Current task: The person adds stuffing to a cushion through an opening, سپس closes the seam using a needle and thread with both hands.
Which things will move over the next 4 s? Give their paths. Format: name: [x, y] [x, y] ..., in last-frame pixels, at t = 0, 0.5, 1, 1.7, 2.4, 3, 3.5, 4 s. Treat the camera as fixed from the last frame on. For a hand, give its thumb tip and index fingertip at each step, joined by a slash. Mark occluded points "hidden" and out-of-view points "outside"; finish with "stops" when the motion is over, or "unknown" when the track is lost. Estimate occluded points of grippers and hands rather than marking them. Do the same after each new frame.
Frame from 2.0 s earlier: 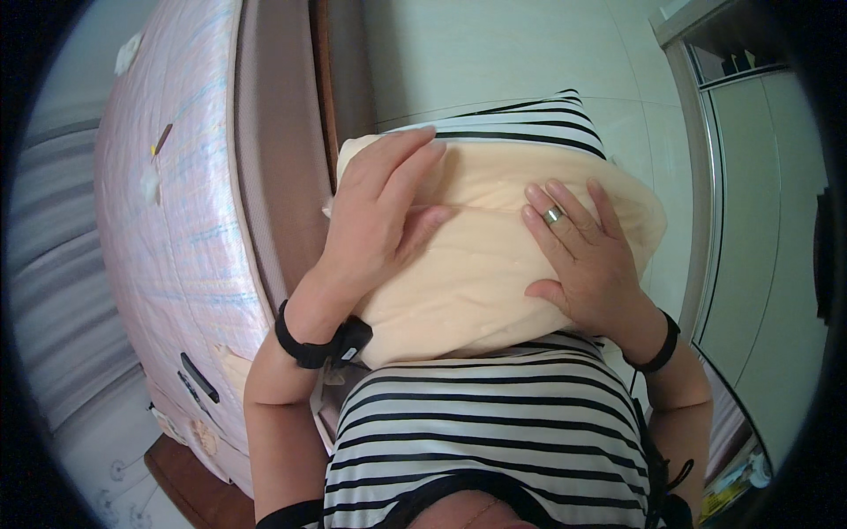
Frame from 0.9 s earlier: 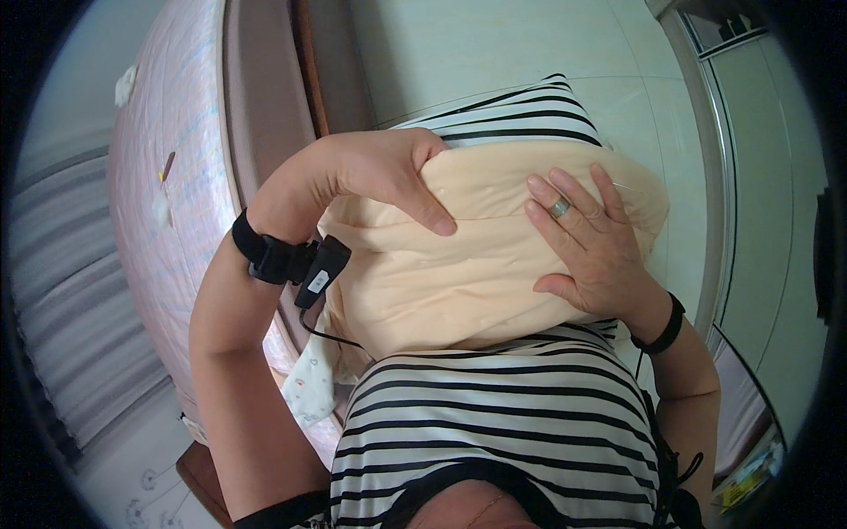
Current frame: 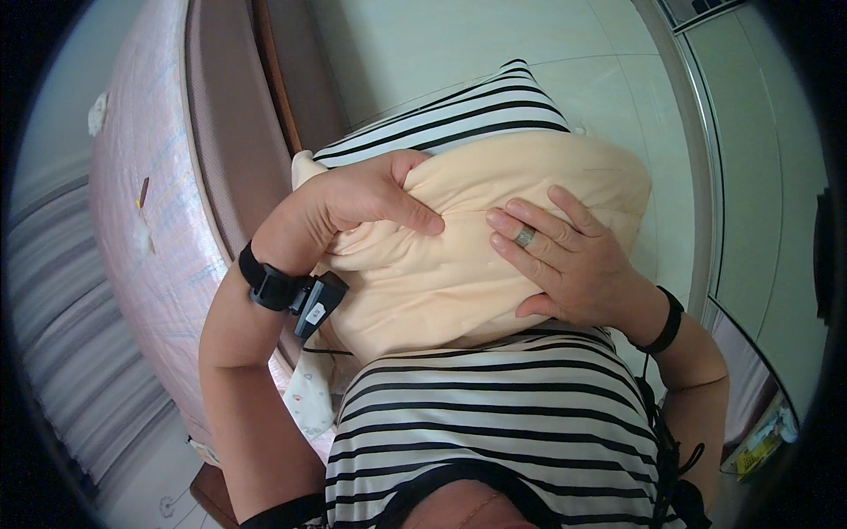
cream fabric cushion: [466, 238] [473, 239] [483, 237] [474, 243] [477, 238] [480, 237] [475, 240] [471, 241]
sewing needle with white thread: [597, 169] [597, 169] [583, 171] [550, 219] [545, 211] [536, 223] [543, 237] [542, 214]
left hand: [447, 231]/[468, 196] [481, 233]/[491, 200] [486, 230]/[506, 175] [478, 225]/[499, 171] stops
right hand: [512, 318]/[497, 241] [524, 313]/[516, 243] [598, 184]/[596, 171] [567, 223]/[565, 217] [572, 219]/[567, 214] [556, 227]/[566, 227] [560, 252]/[568, 247] [570, 217]/[561, 212]

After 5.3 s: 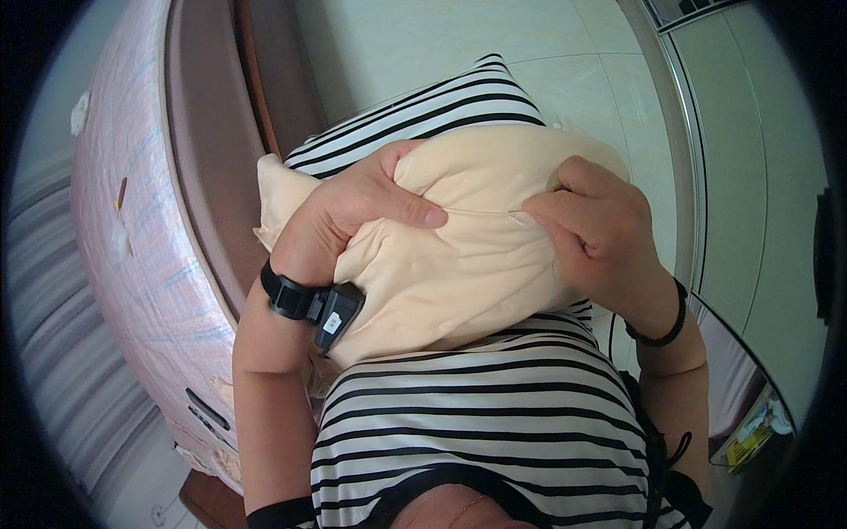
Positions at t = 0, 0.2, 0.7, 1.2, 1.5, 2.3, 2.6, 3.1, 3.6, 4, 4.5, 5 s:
cream fabric cushion: [447, 238] [446, 240] [441, 243] [428, 248] [431, 243] [441, 239] [432, 246] [423, 245] stops
sewing needle with white thread: [516, 212] [516, 211] [504, 210] [489, 204] [491, 204] [498, 204] [480, 212] [473, 207] [490, 206] [504, 205] [488, 209] [486, 209]
left hand: [452, 222]/[474, 161] [451, 224]/[475, 163] [453, 224]/[483, 163] [454, 180]/[479, 154] [454, 163]/[474, 150] [461, 227]/[476, 159] [445, 227]/[471, 159] [443, 220]/[469, 165] [448, 220]/[480, 156] [440, 226]/[473, 152] stops
right hand: [549, 212]/[538, 209] [551, 209]/[535, 205] [525, 219]/[524, 208] [506, 231]/[502, 215] [484, 283]/[465, 267] [513, 217]/[516, 200] [492, 225]/[497, 213] [491, 213]/[490, 207] [505, 251]/[497, 254] [533, 212]/[525, 202] [528, 216]/[513, 208] [526, 216]/[511, 211]

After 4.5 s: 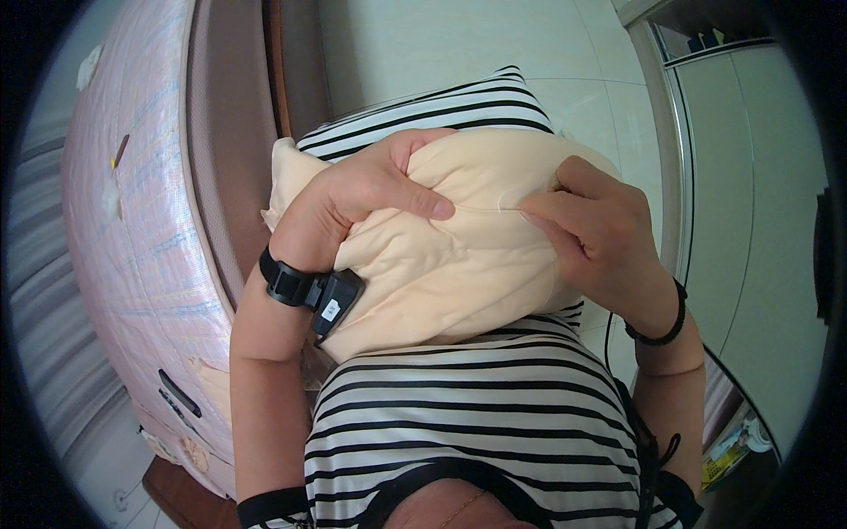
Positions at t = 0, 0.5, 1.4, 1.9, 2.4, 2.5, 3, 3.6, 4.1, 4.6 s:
right hand: [546, 220]/[535, 210] [544, 219]/[531, 213] [529, 212]/[519, 206] [531, 208]/[523, 207] [533, 209]/[526, 206] [539, 207]/[532, 204] [545, 204]/[539, 198] [543, 207]/[537, 201] [534, 211]/[528, 203] [550, 207]/[540, 204]

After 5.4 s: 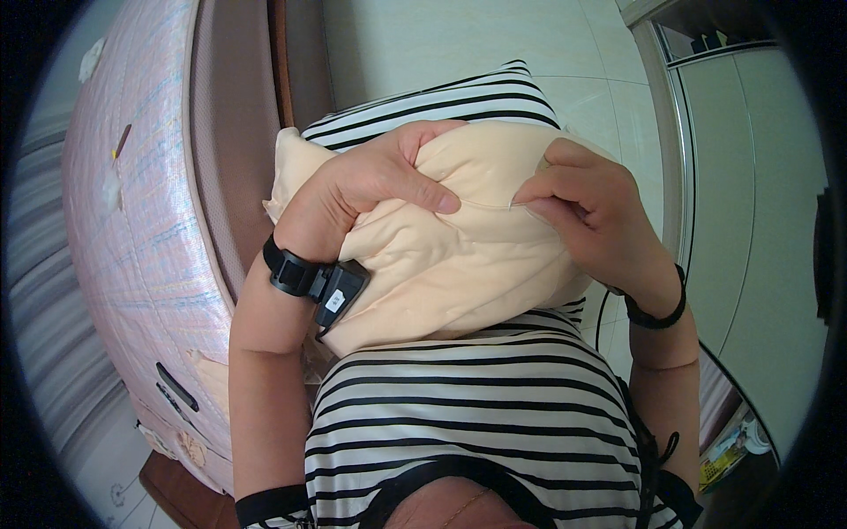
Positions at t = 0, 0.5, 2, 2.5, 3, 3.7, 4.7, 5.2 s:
sewing needle with white thread: [515, 204] [516, 203] hidden hidden hidden [563, 178] [494, 198] [493, 199]
left hand: [468, 212]/[500, 150] [467, 212]/[499, 150] [456, 211]/[497, 142] [454, 206]/[492, 141] [453, 207]/[491, 143] [454, 206]/[476, 154] [455, 211]/[478, 154] unknown

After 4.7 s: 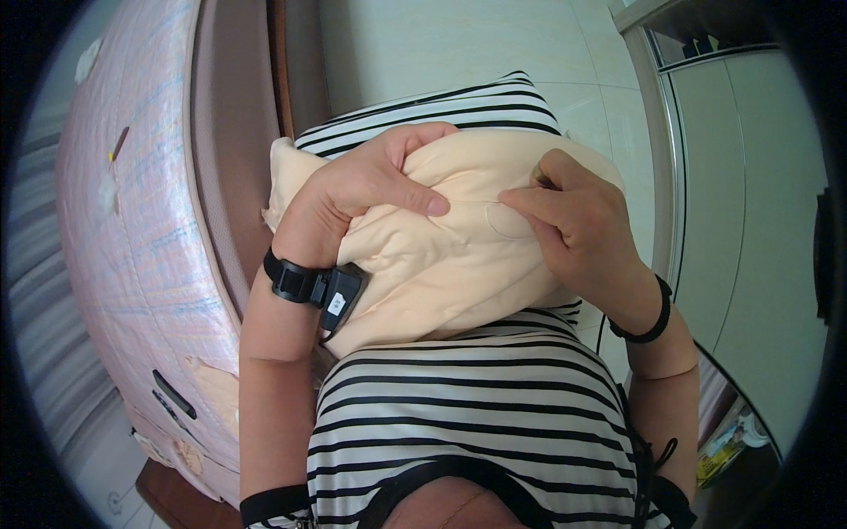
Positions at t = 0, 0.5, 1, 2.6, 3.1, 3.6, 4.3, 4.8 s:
sewing needle with white thread: [494, 202] [493, 203] [487, 203] hidden hidden hidden [480, 201] [476, 204]

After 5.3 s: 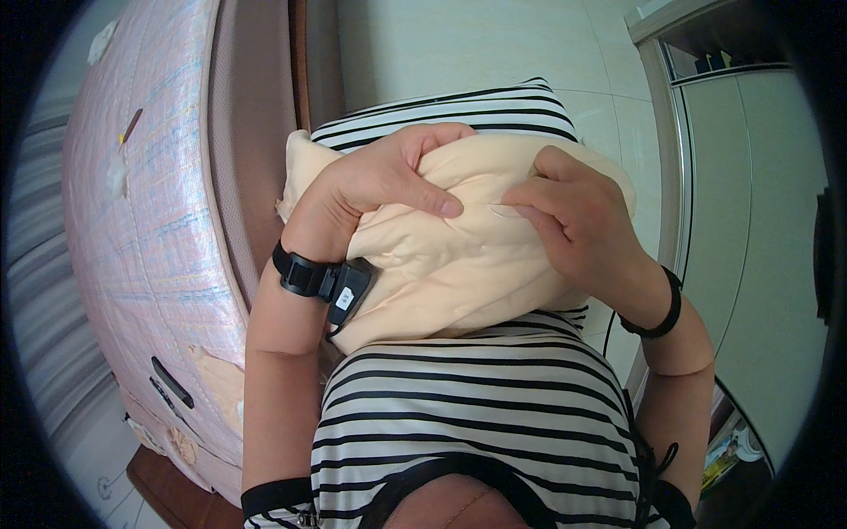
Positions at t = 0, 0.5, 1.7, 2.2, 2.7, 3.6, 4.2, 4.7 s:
sewing needle with white thread: [496, 204] [493, 205] [806, 242] hidden hidden [496, 208] [487, 209] [484, 209]
right hand: [529, 205]/[516, 199] [521, 206]/[510, 202] [813, 221]/[777, 185] unknown

